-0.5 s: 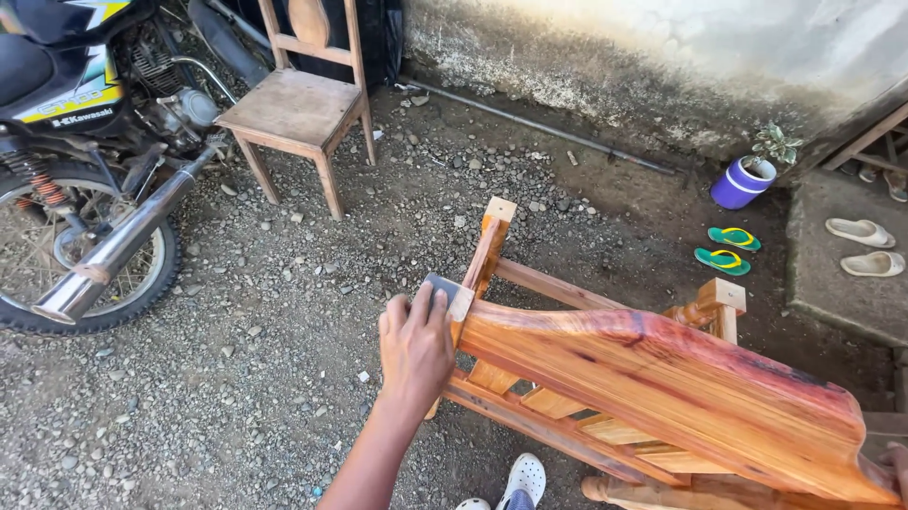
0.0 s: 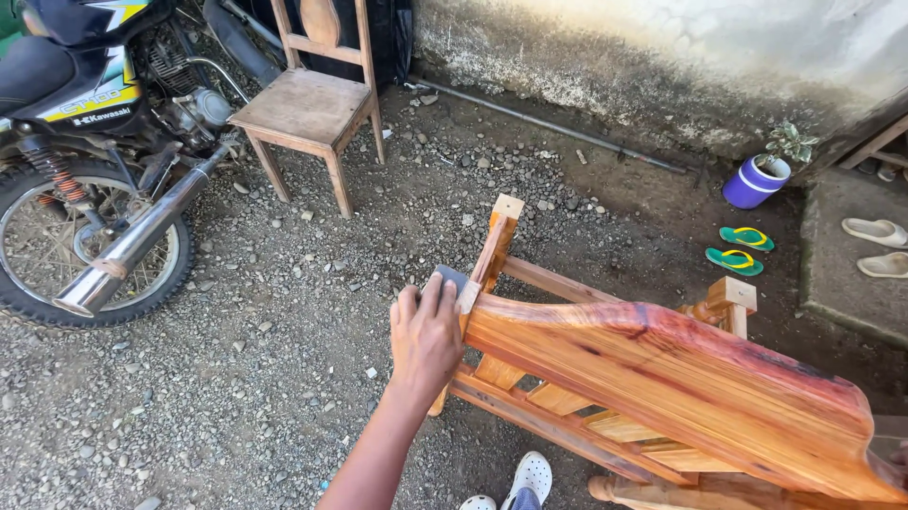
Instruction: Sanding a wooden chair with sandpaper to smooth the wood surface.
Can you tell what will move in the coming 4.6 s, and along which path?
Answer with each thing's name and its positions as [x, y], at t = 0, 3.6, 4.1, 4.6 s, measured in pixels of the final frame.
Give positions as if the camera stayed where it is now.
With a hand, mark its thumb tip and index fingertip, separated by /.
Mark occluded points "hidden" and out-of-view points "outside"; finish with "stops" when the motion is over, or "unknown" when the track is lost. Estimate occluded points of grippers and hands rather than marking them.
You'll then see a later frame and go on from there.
small gray folded sandpaper: [450, 280] [427, 294] [424, 289] [516, 302]
left hand: [454, 307]/[446, 283] [436, 331]/[432, 302] [427, 327]/[427, 302] [510, 333]/[510, 301]

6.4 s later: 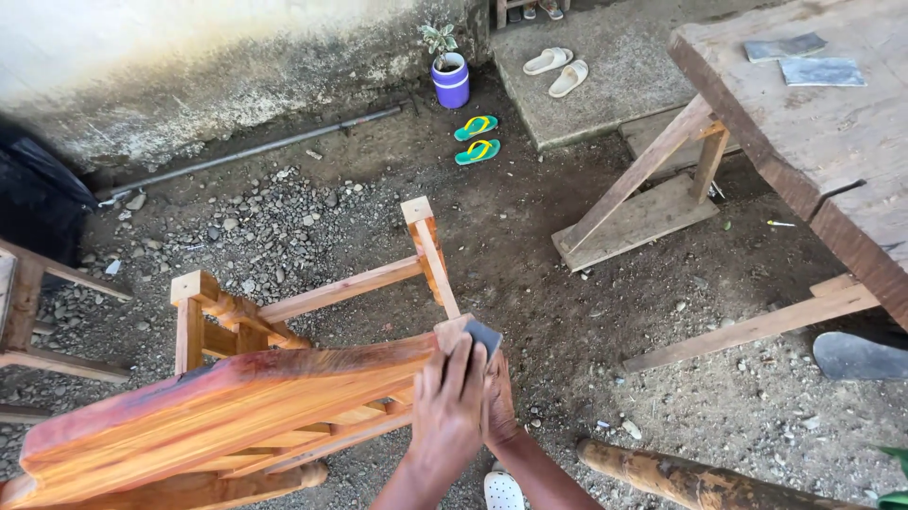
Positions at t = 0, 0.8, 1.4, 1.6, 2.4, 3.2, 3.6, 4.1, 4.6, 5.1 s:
small gray folded sandpaper: [481, 340] [443, 327] [461, 344] [472, 322] [487, 344] [468, 319] [457, 315] [453, 312] [449, 313] [334, 329]
left hand: [487, 373]/[475, 340] [452, 363]/[441, 334] [465, 387]/[454, 350] [478, 367]/[467, 324] [495, 384]/[486, 344] [473, 362]/[467, 321] [465, 357]/[456, 321] [459, 352]/[452, 315] [439, 336]/[437, 312] [355, 383]/[344, 339]
right hand: [480, 352]/[466, 329] [453, 366]/[482, 324] [472, 347]/[462, 325] [468, 349]/[463, 325] [487, 350]/[478, 325] [469, 358]/[484, 323] [482, 351]/[493, 312] [465, 361]/[498, 326] [455, 362]/[497, 327] [447, 362]/[492, 334]

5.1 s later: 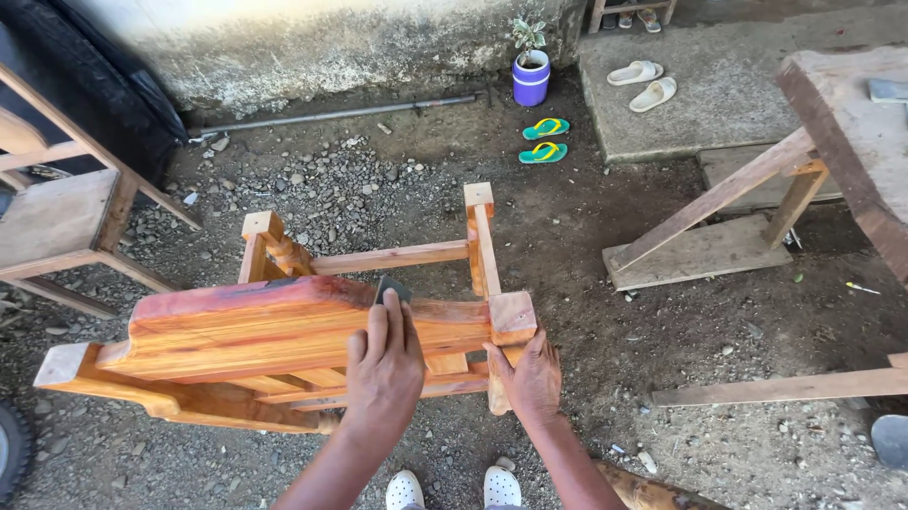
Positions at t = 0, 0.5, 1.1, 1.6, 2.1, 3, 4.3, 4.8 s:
small gray folded sandpaper: [390, 293] [465, 305] [431, 299] [412, 301] [358, 284] [350, 274] [401, 304] [434, 313]
left hand: [402, 346]/[397, 304] [463, 356]/[466, 310] [428, 344]/[441, 304] [397, 352]/[423, 306] [371, 342]/[375, 296] [359, 329]/[370, 282] [391, 354]/[399, 304] [432, 365]/[438, 323]

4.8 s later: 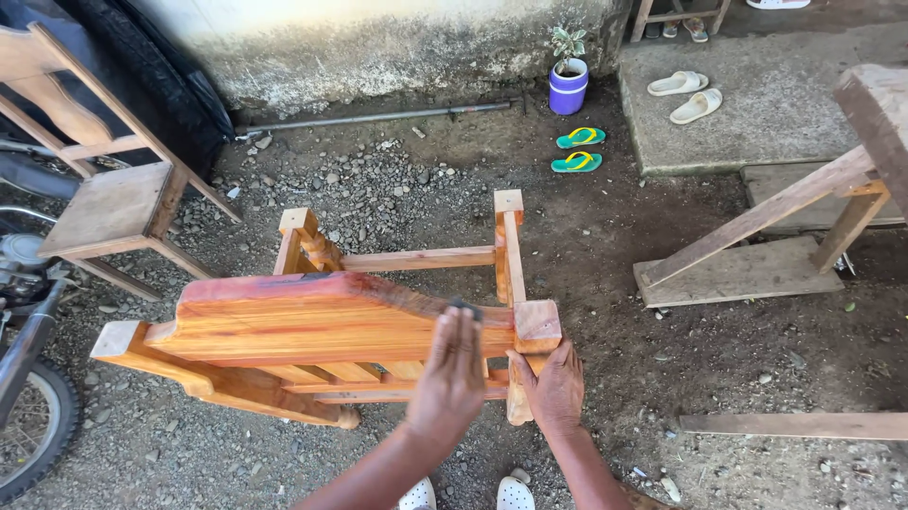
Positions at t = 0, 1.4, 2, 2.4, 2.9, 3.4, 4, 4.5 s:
small gray folded sandpaper: [464, 312] [290, 264] [170, 258] [127, 265] [121, 285] [150, 290] [108, 306] [128, 275]
left hand: [459, 363]/[467, 321] [304, 314]/[292, 263] [208, 317]/[181, 263] [169, 313]/[123, 269] [148, 320]/[126, 279] [159, 349]/[142, 295] [140, 348]/[107, 300] [145, 331]/[118, 276]
right hand: [509, 354]/[555, 340] [511, 347]/[565, 329] [499, 322]/[528, 290] [304, 279]/[305, 227] [266, 200]/[289, 164] [272, 219]/[286, 184] [292, 219]/[312, 198] [291, 219]/[312, 199]

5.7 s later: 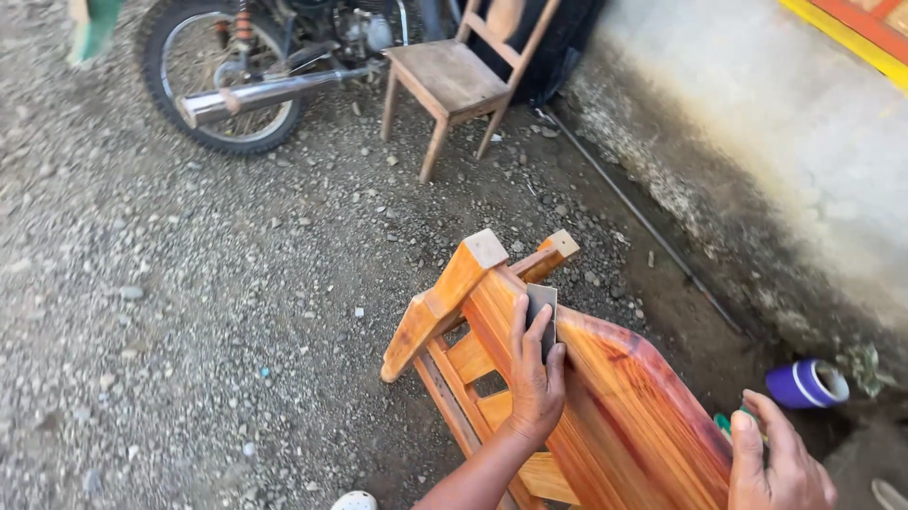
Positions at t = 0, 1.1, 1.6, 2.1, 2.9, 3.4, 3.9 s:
small gray folded sandpaper: [541, 312] [563, 314] [497, 296] [498, 289] [467, 319] [515, 321] [495, 283]
left hand: [557, 346]/[544, 307] [575, 368]/[575, 329] [525, 337]/[512, 301] [505, 324]/[490, 291] [483, 340]/[467, 316] [517, 363]/[509, 322] [504, 323]/[498, 286]
right hand: [741, 418]/[755, 404] [729, 395]/[743, 372] [729, 386]/[751, 372] [724, 385]/[760, 367] [725, 378]/[767, 355] [722, 376]/[767, 358] [717, 385]/[750, 368]

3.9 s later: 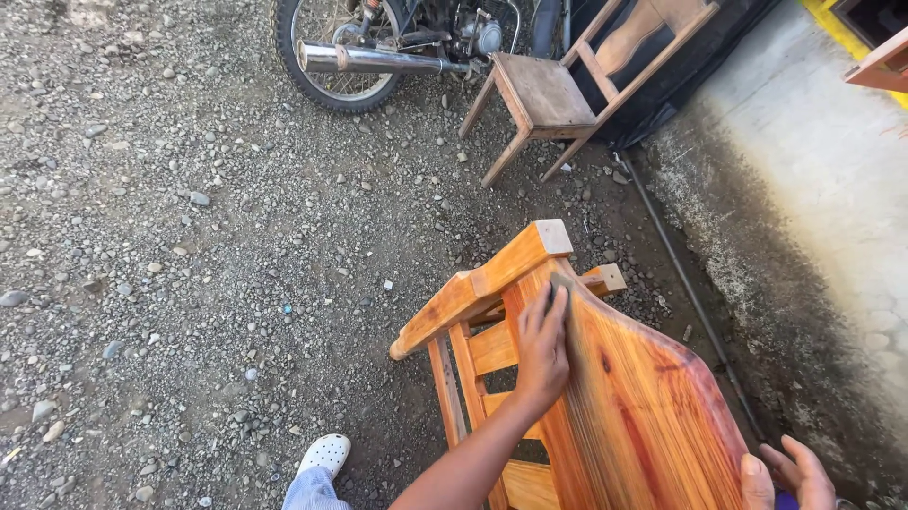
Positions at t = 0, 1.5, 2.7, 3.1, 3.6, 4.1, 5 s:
small gray folded sandpaper: [559, 289] [533, 287] [525, 300] [535, 301] [606, 331] [679, 387] outside
left hand: [554, 331]/[563, 292] [530, 324]/[541, 286] [538, 313]/[524, 287] [547, 320]/[534, 289] [597, 364]/[611, 328] [665, 411]/[696, 393] outside
right hand: [748, 458]/[784, 452] [756, 464]/[790, 466] [751, 462]/[783, 451] [756, 464]/[789, 454] [847, 506]/[843, 482] outside outside

